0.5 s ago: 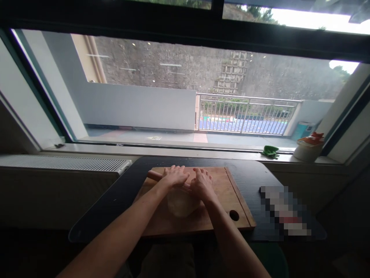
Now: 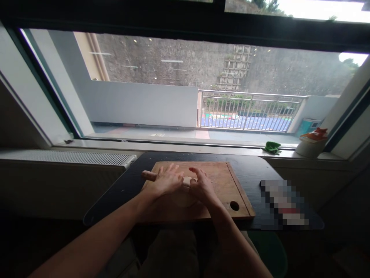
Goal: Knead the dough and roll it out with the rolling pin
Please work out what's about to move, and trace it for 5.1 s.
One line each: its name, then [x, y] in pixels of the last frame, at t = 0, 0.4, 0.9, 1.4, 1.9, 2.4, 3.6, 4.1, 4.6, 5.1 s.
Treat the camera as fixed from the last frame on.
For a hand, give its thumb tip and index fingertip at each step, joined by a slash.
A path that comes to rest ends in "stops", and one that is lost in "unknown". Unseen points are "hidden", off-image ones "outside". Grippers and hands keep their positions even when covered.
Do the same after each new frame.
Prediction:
left hand: [182, 178]/[184, 173] [186, 171]/[186, 165] [187, 171]/[186, 164] [183, 180]/[183, 171] [192, 165]/[188, 160] [192, 165]/[189, 160] [191, 169]/[189, 163] [191, 164]/[188, 158] [185, 177]/[184, 176] [184, 172]/[184, 172]
right hand: [194, 181]/[189, 170] [197, 176]/[193, 166] [198, 174]/[195, 164] [196, 181]/[191, 170] [201, 172]/[198, 163] [204, 169]/[198, 161] [198, 174]/[196, 166] [200, 168]/[197, 162] [196, 175]/[193, 169] [194, 168]/[195, 164]

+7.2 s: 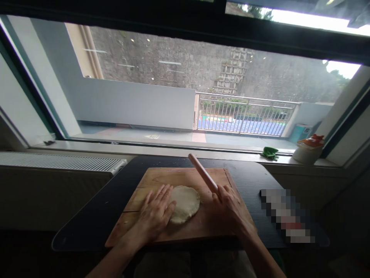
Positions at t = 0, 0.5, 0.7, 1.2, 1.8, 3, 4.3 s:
wooden rolling pin: [210, 183] [208, 192] [202, 195] [205, 194] [198, 189] [181, 181] [168, 186]
right hand: [214, 196]/[213, 195] [209, 204]/[210, 202] [206, 207]/[206, 206] [206, 206]/[207, 205] [207, 199]/[206, 197] [200, 190]/[196, 187] [184, 203]/[185, 205]

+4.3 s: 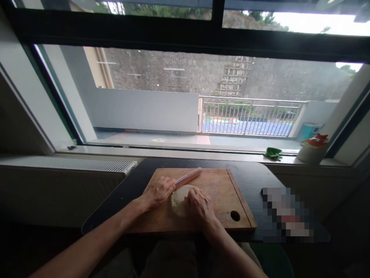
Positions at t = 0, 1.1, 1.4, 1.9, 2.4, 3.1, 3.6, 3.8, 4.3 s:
wooden rolling pin: [175, 184] [171, 191] [183, 195] [177, 219] [180, 216] [181, 215] [176, 204] [179, 199] [181, 192]
left hand: [173, 184]/[175, 182] [173, 191]/[169, 191] [162, 213]/[170, 201] [175, 224]/[177, 191] [175, 227]/[179, 188] [176, 225]/[178, 185] [173, 183]/[170, 178] [176, 175]/[174, 176] [183, 175]/[181, 177]
right hand: [189, 198]/[191, 201] [189, 199]/[190, 201] [208, 186]/[206, 189] [192, 218]/[195, 193] [189, 226]/[193, 193] [190, 222]/[194, 190] [198, 188]/[197, 193] [189, 186]/[190, 188] [196, 175]/[195, 176]

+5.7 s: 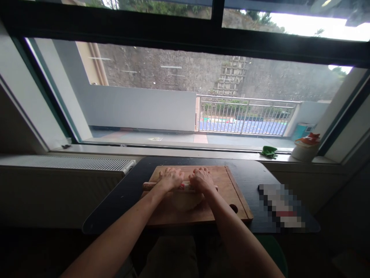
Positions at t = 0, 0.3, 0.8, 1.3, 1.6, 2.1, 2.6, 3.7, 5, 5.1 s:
left hand: [183, 172]/[180, 175] [182, 185]/[182, 184] [184, 172]/[182, 174] [183, 183]/[183, 185] [184, 171]/[184, 172] [186, 182]/[184, 183] [186, 170]/[185, 169] [185, 174]/[183, 168] stops
right hand: [193, 174]/[194, 174] [193, 185]/[194, 185] [194, 174]/[195, 175] [196, 181]/[196, 174] [195, 172]/[197, 169] [196, 181]/[197, 180] [195, 172]/[197, 170] [196, 175]/[199, 174] stops

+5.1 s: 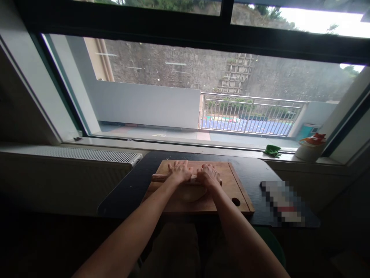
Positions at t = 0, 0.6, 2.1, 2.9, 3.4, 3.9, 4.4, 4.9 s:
left hand: [192, 167]/[188, 162] [191, 169]/[188, 165] [191, 162]/[187, 160] [191, 164]/[187, 162] [191, 166]/[188, 165] [190, 162]/[187, 161] [191, 168]/[189, 169] [177, 170]/[180, 162]
right hand: [201, 169]/[202, 170] [201, 171]/[203, 172] [202, 164]/[203, 165] [203, 166]/[204, 166] [202, 168]/[204, 168] [204, 164]/[204, 165] [204, 173]/[201, 169] [203, 187]/[199, 183]

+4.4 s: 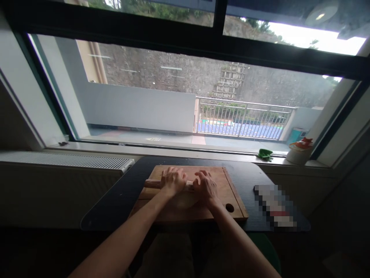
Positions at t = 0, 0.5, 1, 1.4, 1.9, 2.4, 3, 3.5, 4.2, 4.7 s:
wooden rolling pin: [180, 185] [185, 183] [203, 187] [203, 189] [203, 191] [212, 188] [203, 187] [211, 184] stops
left hand: [185, 173]/[183, 173] [170, 176]/[174, 167] [182, 179]/[183, 179] [182, 179]/[183, 178] [181, 179]/[182, 178] [181, 179]/[183, 177] [180, 180]/[182, 179] [200, 185]/[206, 188] [201, 188]/[208, 191] [202, 188]/[204, 194]
right hand: [197, 178]/[195, 174] [197, 193]/[192, 189] [205, 193]/[206, 192] [207, 193]/[209, 194] [205, 197]/[207, 196] [208, 193]/[212, 195] [205, 191]/[208, 190] [210, 187]/[212, 186] [209, 186]/[212, 187] [208, 187]/[209, 189]

